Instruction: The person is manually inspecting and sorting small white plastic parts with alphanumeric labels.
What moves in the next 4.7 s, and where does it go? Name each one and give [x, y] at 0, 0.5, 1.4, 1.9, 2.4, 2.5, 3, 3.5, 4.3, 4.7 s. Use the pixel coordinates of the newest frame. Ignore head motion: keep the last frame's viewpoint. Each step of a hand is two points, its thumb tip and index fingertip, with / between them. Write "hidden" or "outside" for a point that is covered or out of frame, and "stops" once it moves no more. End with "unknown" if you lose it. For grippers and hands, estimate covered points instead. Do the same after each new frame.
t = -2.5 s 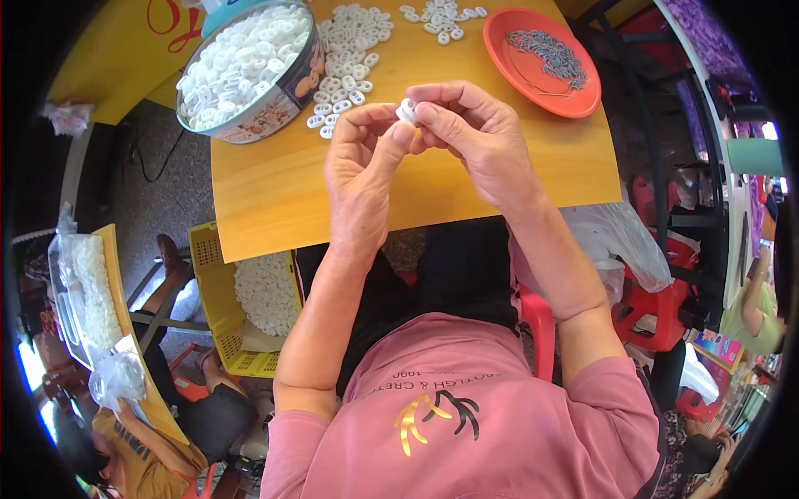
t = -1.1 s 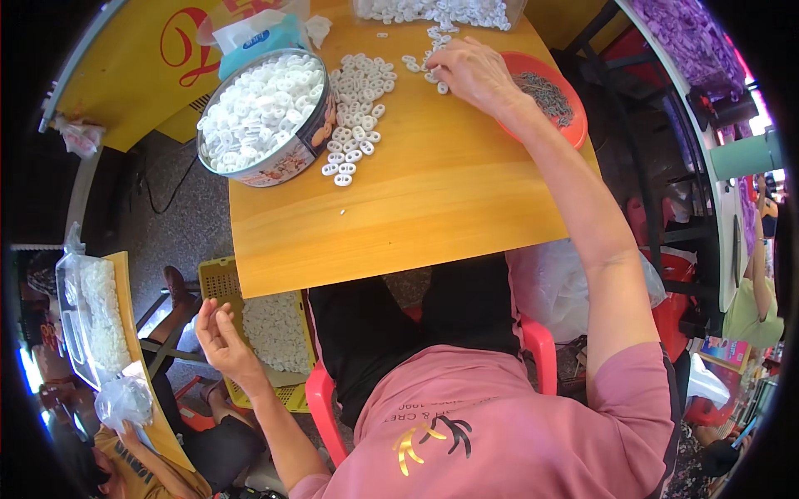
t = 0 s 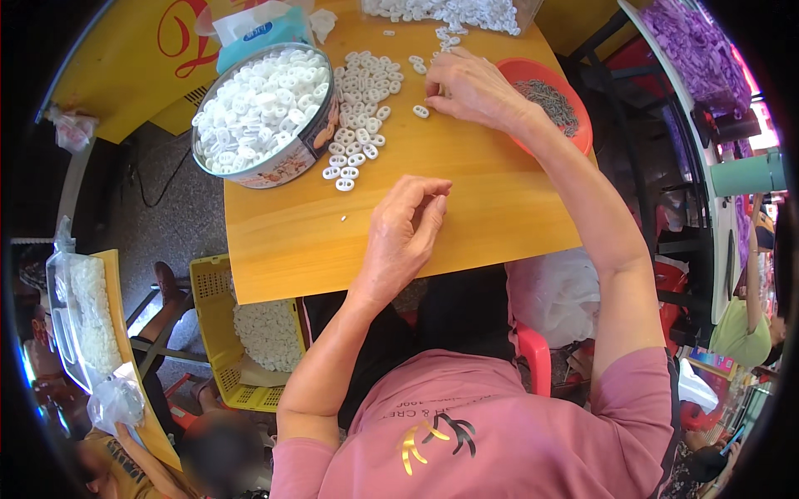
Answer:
small white plastic insert: hidden [429, 107] [438, 193] [442, 189] [440, 190] [440, 190] [446, 185] stops
left hand: [442, 202]/[444, 191] [439, 199]/[444, 188] [439, 200]/[438, 186] [440, 192]/[440, 185] [438, 195]/[438, 186] [438, 195]/[438, 185] [444, 190]/[446, 189] [450, 188]/[451, 187] stops
right hand: [436, 95]/[440, 89] [440, 97]/[439, 95] [453, 195]/[452, 191] [534, 131]/[534, 128] [529, 133]/[532, 132] [529, 132]/[532, 131] [503, 156]/[490, 142] [470, 183]/[460, 177] [460, 180]/[463, 179] [459, 179]/[465, 179]

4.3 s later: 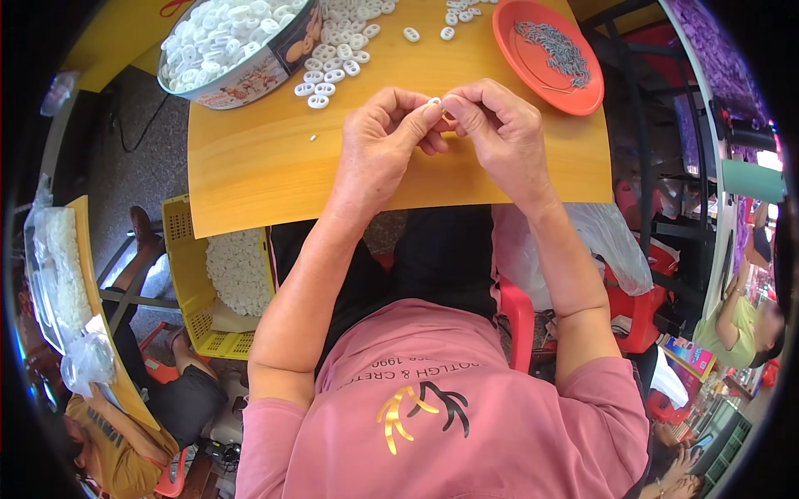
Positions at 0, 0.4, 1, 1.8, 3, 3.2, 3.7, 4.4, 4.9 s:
white oval two-hole shell: [411, 34] [411, 34] [411, 34] [440, 68] [426, 87] [430, 82] [402, 108] [163, 230] hidden
small white plastic insert: [434, 102] [437, 104] [421, 92] [416, 88] [417, 92] [421, 86] hidden hidden hidden
small metal spring: [443, 106] [444, 104] [431, 90] [425, 83] hidden hidden hidden hidden hidden
white oval two-hole shell: hidden hidden hidden hidden hidden hidden [458, 16] [458, 16] [452, 31]
left hand: [437, 104]/[438, 111] [435, 104]/[437, 112] [418, 94]/[422, 98] [412, 89]/[416, 94] [417, 91]/[420, 97] [414, 91]/[421, 91] [393, 114]/[423, 98] [171, 230]/[164, 217] [179, 263]/[165, 248]
right hand: [452, 103]/[455, 103] [451, 101]/[458, 102] [437, 36]/[439, 38] [451, 64]/[435, 61] [435, 94]/[434, 85] [443, 89]/[438, 76] [426, 114]/[429, 48] outside [454, 21]/[452, 15]

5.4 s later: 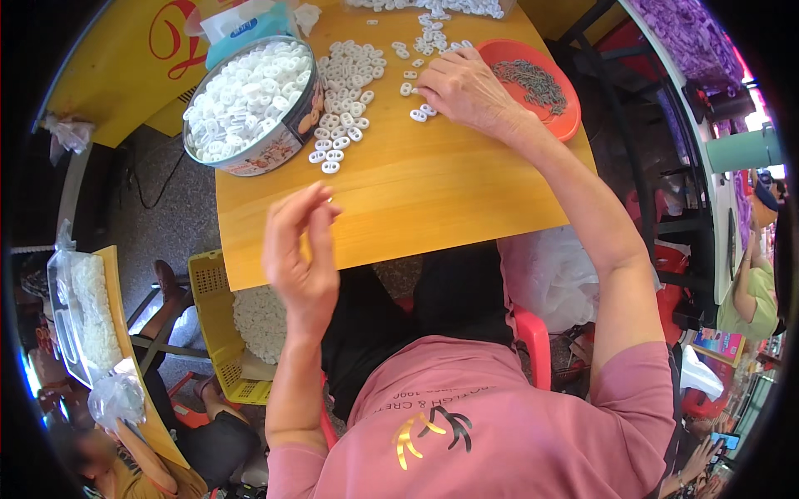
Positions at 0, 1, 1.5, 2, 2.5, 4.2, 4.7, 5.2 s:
left hand: [320, 211]/[319, 187] [427, 151]/[429, 145] [424, 153]/[425, 150] unknown
right hand: [426, 91]/[430, 88] [449, 155]/[452, 149] [517, 81]/[518, 76] [528, 88]/[529, 84] [508, 89]/[511, 84] [449, 143]/[447, 145] [442, 148]/[448, 149] [445, 146]/[455, 146]

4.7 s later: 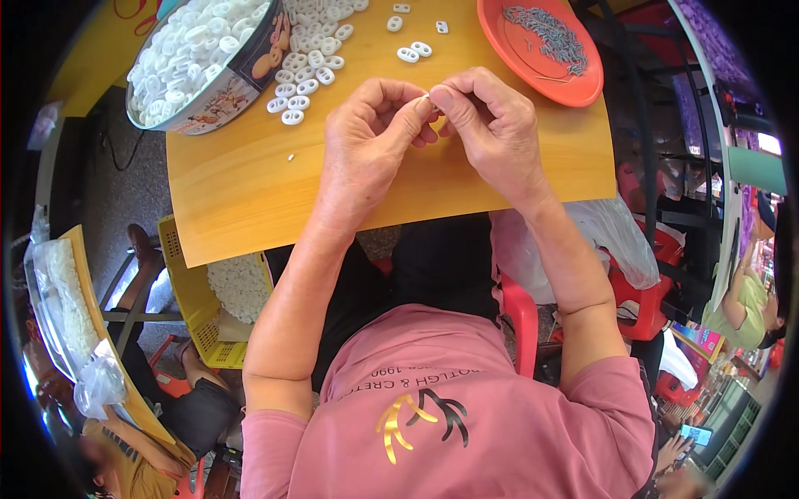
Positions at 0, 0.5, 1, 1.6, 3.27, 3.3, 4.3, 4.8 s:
white oval two-hole shell: [421, 49] [421, 49] [421, 49] [428, 43] [423, 69] [421, 69] [392, 65] [392, 64]
small white plastic insert: [426, 96] [424, 93] [407, 79] [410, 82] [404, 79] [404, 79] [383, 73] [383, 74]
small metal spring: [432, 96] [434, 94] [422, 80] [423, 83] [412, 79] [412, 79] hidden hidden
left hand: [430, 99]/[427, 102] [425, 96]/[423, 94] [406, 82]/[405, 82] [407, 84]/[409, 82] [400, 81]/[399, 82] [401, 80]/[399, 82] [378, 75]/[382, 79] [378, 74]/[382, 79]
right hand: [436, 95]/[443, 98] [440, 93]/[452, 95] [431, 68]/[431, 70] [430, 48]/[426, 35] [441, 75]/[438, 65] [439, 74]/[436, 66] [409, 68]/[407, 62] [405, 70]/[406, 65]

